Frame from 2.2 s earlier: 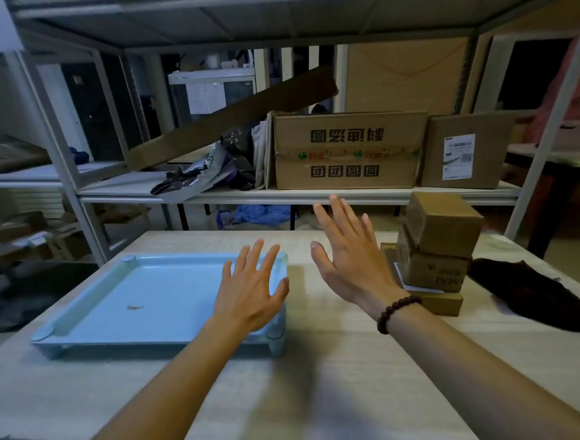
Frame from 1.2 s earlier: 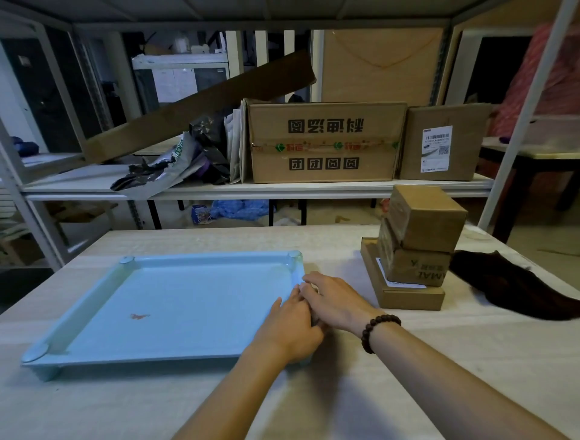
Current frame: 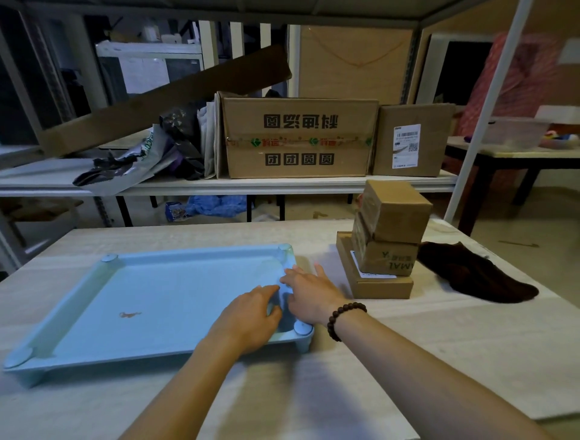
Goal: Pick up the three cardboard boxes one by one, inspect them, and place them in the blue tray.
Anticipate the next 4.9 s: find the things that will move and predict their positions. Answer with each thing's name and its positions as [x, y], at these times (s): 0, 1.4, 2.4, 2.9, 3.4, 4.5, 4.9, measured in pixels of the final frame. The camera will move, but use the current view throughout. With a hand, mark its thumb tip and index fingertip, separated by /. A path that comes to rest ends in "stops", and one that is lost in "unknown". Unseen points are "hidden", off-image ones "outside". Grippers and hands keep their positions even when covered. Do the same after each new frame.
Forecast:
small plain cardboard box: [394, 210] [290, 184] [252, 231] [240, 195] [229, 227] [127, 267] [123, 268]
left hand: [277, 302]/[277, 283] [287, 207]/[275, 206] [233, 259]/[230, 192] [231, 226]/[229, 216] [216, 270]/[198, 217] [146, 261]/[118, 256] unknown
right hand: [290, 292]/[279, 277] [284, 219]/[307, 184] [280, 190]/[257, 237] [252, 216]/[263, 202] [261, 196]/[274, 200] [284, 243]/[295, 222] [322, 235]/[331, 218]

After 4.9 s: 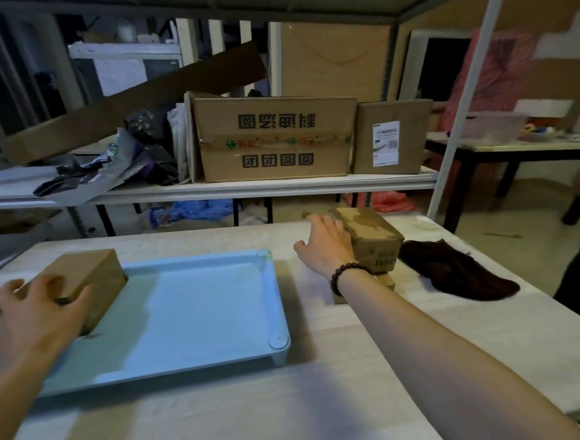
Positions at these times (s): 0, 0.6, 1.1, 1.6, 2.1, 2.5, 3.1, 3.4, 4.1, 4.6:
small plain cardboard box: [84, 285] [82, 286] [58, 294] stops
taped cardboard box with printed letters: [367, 238] [361, 244] [286, 237] [194, 246] [190, 258] [191, 250] [183, 208] [189, 217] [188, 239] [185, 247]
right hand: [299, 239]/[308, 221] [335, 240]/[356, 227] [274, 242]/[288, 217] [227, 239]/[212, 250] [222, 214]/[210, 250] [222, 213]/[214, 251] [205, 237]/[205, 211] [210, 218]/[207, 215] [198, 281]/[217, 209] [226, 273]/[222, 204]

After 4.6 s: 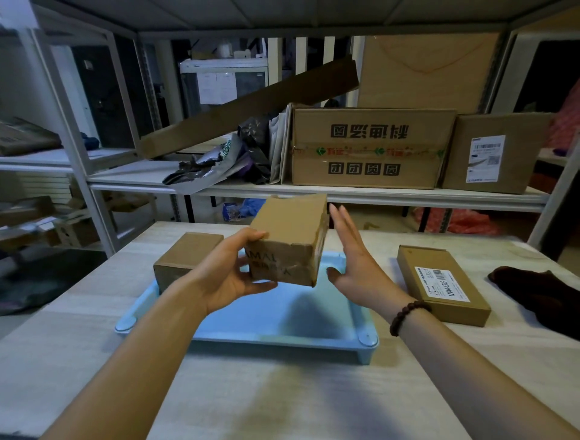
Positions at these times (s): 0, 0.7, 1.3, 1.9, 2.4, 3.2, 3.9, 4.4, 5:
taped cardboard box with printed letters: [288, 239] [261, 267] [234, 266] stops
flat cardboard box with white label: [442, 284] [442, 284] [442, 284] [445, 280] [380, 235] [331, 240] [330, 238] [326, 235] [314, 225]
left hand: [267, 238]/[271, 246] [240, 244]/[228, 220] [297, 283]/[296, 276] [385, 305]/[381, 292] [370, 241]/[349, 246] [318, 254]/[305, 228] [314, 223]/[307, 207] [314, 244]/[286, 207] [341, 227]/[307, 220]
right hand: [321, 268]/[328, 205] [273, 257]/[277, 273] [334, 241]/[329, 251] [408, 278]/[429, 272] [358, 249]/[382, 225] [361, 226]/[351, 230] [351, 249]/[360, 216] [352, 237]/[353, 228] [327, 239]/[351, 205]

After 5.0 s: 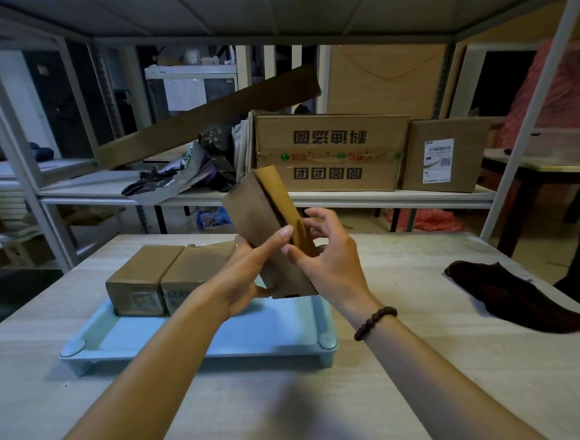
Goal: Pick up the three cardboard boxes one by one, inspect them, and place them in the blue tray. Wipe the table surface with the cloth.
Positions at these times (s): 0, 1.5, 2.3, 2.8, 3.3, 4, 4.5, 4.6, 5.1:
flat cardboard box with white label: [272, 232] [269, 295] [244, 296] stops
dark brown cloth: [511, 295] [511, 295] [511, 295] [511, 295] [500, 291] [362, 288] [372, 325] [366, 312] [454, 280]
left hand: [292, 233]/[266, 227] [251, 251]/[231, 225] [308, 288]/[312, 261] [402, 332]/[398, 310] [353, 314]/[352, 296] [326, 295]/[324, 265] [324, 293]/[323, 260] stops
right hand: [281, 246]/[304, 211] [293, 275]/[282, 287] [310, 289]/[307, 281] [447, 277]/[451, 263] [469, 285]/[470, 280] [342, 300]/[335, 293] [354, 340]/[337, 331] [348, 320]/[336, 313] [438, 279]/[436, 283]

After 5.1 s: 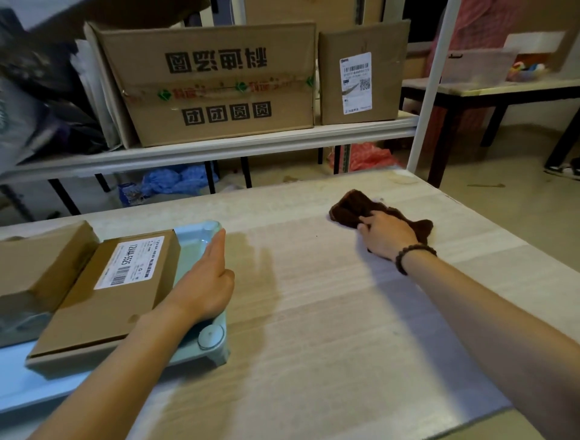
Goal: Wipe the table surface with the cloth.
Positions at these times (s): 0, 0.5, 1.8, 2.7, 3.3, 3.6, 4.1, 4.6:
dark brown cloth: [379, 220] [276, 249] [272, 268] [283, 223] [366, 229] [299, 261] [327, 275] [313, 277]
left hand: [226, 267]/[222, 225] [229, 269]/[221, 222] [225, 266]/[214, 218] [226, 269]/[214, 220] [224, 268]/[211, 219] [224, 267]/[211, 218] [220, 270]/[215, 223] [263, 264]/[255, 252]
right hand: [361, 222]/[362, 226] [254, 261]/[251, 259] [255, 290]/[248, 294] [269, 226]/[263, 231] [349, 230]/[343, 238] [286, 270]/[282, 274] [312, 276]/[307, 273] [332, 259]/[349, 264]

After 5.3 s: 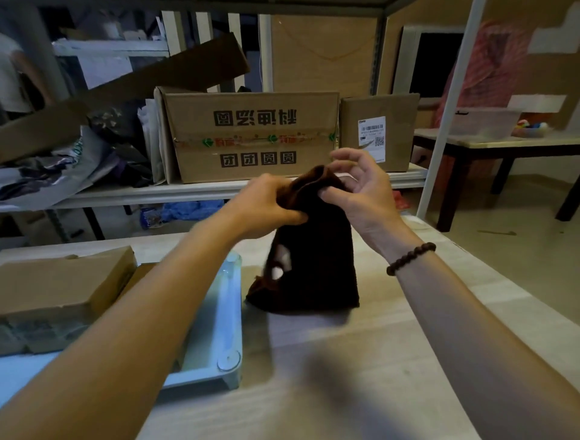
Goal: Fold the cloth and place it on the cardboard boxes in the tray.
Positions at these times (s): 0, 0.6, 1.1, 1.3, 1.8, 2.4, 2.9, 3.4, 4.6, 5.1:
dark brown cloth: [308, 249] [300, 255] [317, 259] [319, 262] [307, 239] [280, 210] [303, 235] [301, 240] [298, 239] [340, 221]
left hand: [306, 217]/[307, 202] [276, 189]/[284, 189] [307, 214]/[312, 214] [309, 190]/[317, 189] [273, 136]/[274, 129] [209, 70]/[202, 67] [298, 118]/[299, 124] [211, 137]/[231, 136] [311, 119]/[307, 98] [325, 184]/[336, 138]
right hand: [318, 195]/[331, 158] [334, 205]/[332, 193] [343, 198]/[348, 190] [357, 204]/[351, 207] [347, 236]/[347, 255] [367, 122]/[373, 143] [315, 125]/[319, 107] [374, 139]/[377, 129] [312, 135]/[319, 120] [329, 112]/[334, 82]

